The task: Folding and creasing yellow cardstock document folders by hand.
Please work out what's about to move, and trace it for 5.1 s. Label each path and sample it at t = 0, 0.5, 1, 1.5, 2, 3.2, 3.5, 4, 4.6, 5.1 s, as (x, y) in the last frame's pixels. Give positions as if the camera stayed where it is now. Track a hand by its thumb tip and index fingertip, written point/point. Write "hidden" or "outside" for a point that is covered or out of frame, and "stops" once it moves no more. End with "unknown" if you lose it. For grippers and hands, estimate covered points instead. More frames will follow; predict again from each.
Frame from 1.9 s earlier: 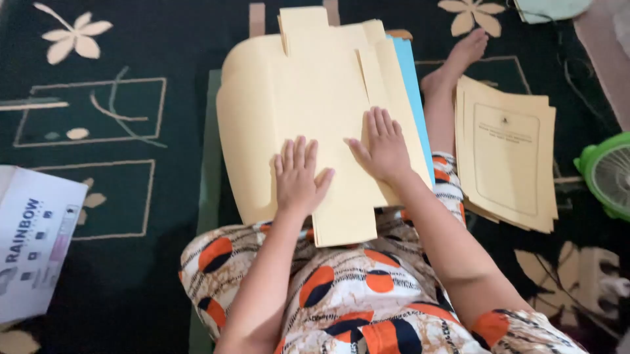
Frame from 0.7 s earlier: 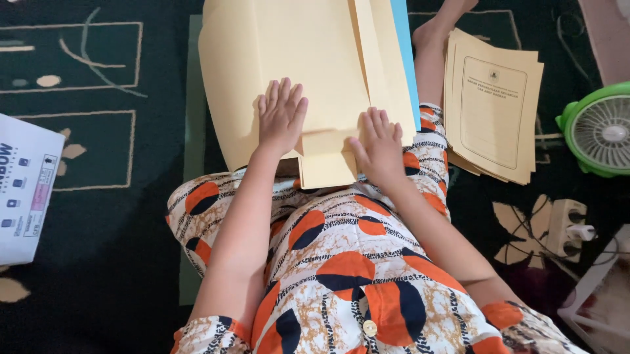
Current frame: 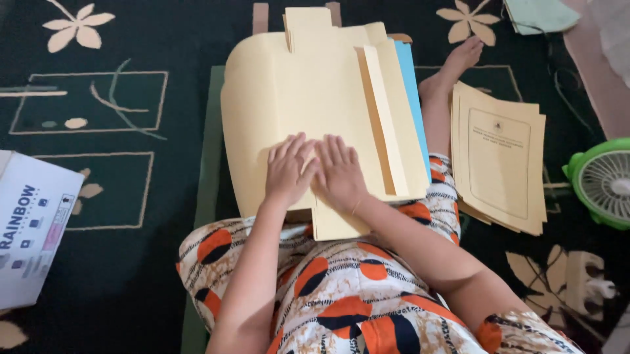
yellow cardstock folder: (317, 123) (315, 119) (312, 118) (312, 122) (310, 120) (322, 119) (340, 129) stops
left hand: (320, 161)/(317, 143) (324, 166)/(314, 144) (323, 163)/(312, 144) (320, 164)/(312, 146) (255, 147)/(260, 136) (302, 148)/(242, 109) (401, 204)/(406, 162) (333, 153)/(310, 125) (336, 160)/(309, 133) (334, 157)/(308, 131)
right hand: (312, 172)/(316, 144) (305, 83)/(332, 47) (328, 51)/(332, 58) (277, 84)/(286, 62) (312, 131)/(312, 105) (362, 150)/(381, 126) (388, 137)/(391, 119) (360, 147)/(365, 125) (328, 78)/(339, 60) (351, 99)/(363, 82)

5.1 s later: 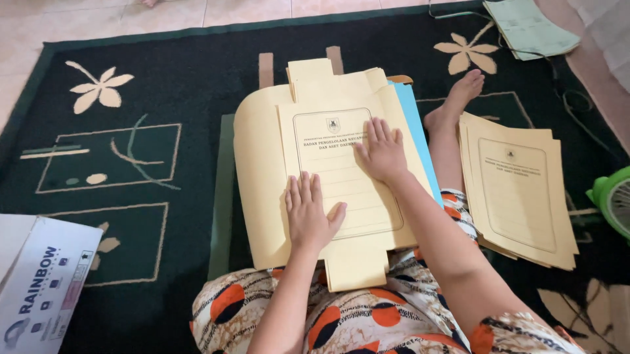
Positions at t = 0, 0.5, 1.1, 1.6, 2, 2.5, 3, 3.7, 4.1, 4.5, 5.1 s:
right hand: (357, 142)/(367, 124) (373, 217)/(386, 190) (338, 178)/(344, 154) (352, 109)/(361, 93) (369, 156)/(376, 134) (381, 218)/(392, 190) (340, 194)/(344, 168) (360, 123)/(370, 106) (380, 201)/(386, 174) (350, 233)/(356, 201) (360, 159)/(369, 137)

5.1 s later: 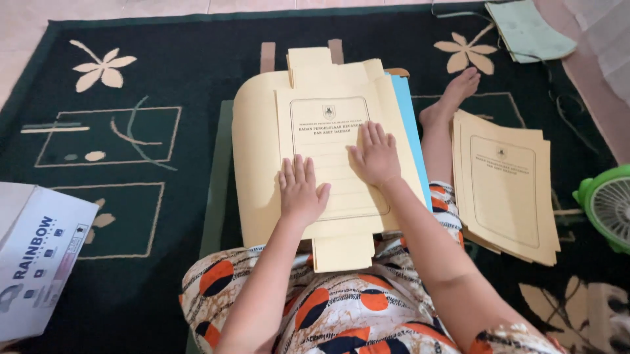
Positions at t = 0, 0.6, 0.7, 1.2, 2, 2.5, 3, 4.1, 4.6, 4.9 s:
left hand: (328, 185)/(309, 162) (324, 107)/(308, 90) (312, 102)/(293, 87) (307, 152)/(290, 133) (342, 167)/(327, 146) (313, 102)/(297, 87) (308, 138)/(292, 122) (344, 150)/(329, 128) (308, 108)/(290, 93) (310, 142)/(292, 124)

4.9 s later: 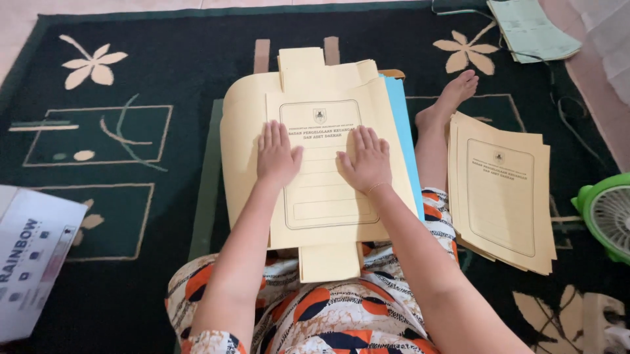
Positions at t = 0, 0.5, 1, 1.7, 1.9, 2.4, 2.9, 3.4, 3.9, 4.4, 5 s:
yellow cardstock folder: (327, 162) (329, 160) (329, 158) (425, 182) (473, 201) (494, 196) (511, 199) stops
left hand: (300, 145)/(282, 126) (324, 215)/(304, 188) (334, 218)/(306, 187) (387, 263)/(401, 232) (424, 236)/(419, 239) (474, 260)/(457, 224) (427, 237)/(428, 211) (323, 210)/(295, 181) (328, 211)/(298, 175) (331, 215)/(300, 172) (318, 199)/(296, 169)
right hand: (340, 151)/(354, 131) (341, 152)/(355, 131) (346, 173)/(360, 143) (483, 257)/(497, 242) (518, 270)/(530, 262) (539, 265)/(531, 263) (467, 227)/(479, 221) (385, 208)/(419, 185) (359, 211)/(378, 186) (342, 113)/(363, 99) (346, 155)/(364, 134)

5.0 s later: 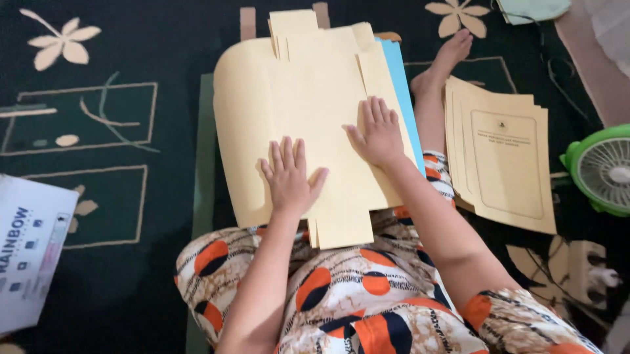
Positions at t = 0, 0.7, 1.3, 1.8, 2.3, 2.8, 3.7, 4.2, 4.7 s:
yellow cardstock folder: (313, 133) (314, 132) (311, 133) (308, 123) (299, 121) (299, 129) (302, 127) (315, 123) (306, 120)
left hand: (324, 172)/(300, 142) (322, 167)/(298, 141) (301, 160)/(299, 143) (304, 161)/(285, 139) (302, 159)/(278, 137) (302, 157)/(279, 136) (239, 163)/(220, 154) (256, 164)/(242, 174) (288, 158)/(228, 131)
right hand: (348, 126)/(365, 104) (365, 247)/(373, 182) (324, 183)/(334, 155) (304, 135)/(312, 106) (291, 72)/(322, 45) (315, 61)/(321, 62) (325, 145)/(319, 135) (359, 141)/(374, 117) (357, 140)/(372, 115)

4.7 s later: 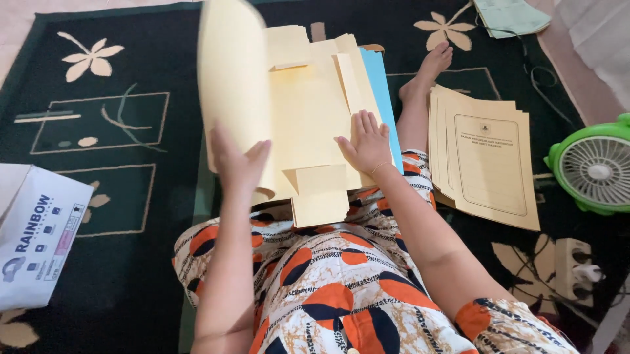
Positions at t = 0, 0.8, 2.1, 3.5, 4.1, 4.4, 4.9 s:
yellow cardstock folder: (290, 116) (317, 121) (316, 125) (319, 127) (316, 125) stops
left hand: (271, 146)/(219, 121) (320, 155)/(308, 132) (313, 158)/(290, 134) stops
right hand: (339, 136)/(354, 115) (374, 110)/(367, 105) (318, 76)/(339, 63) (308, 92)/(313, 75) (331, 100)/(347, 85) (341, 141)/(355, 121) (312, 153)/(317, 130)

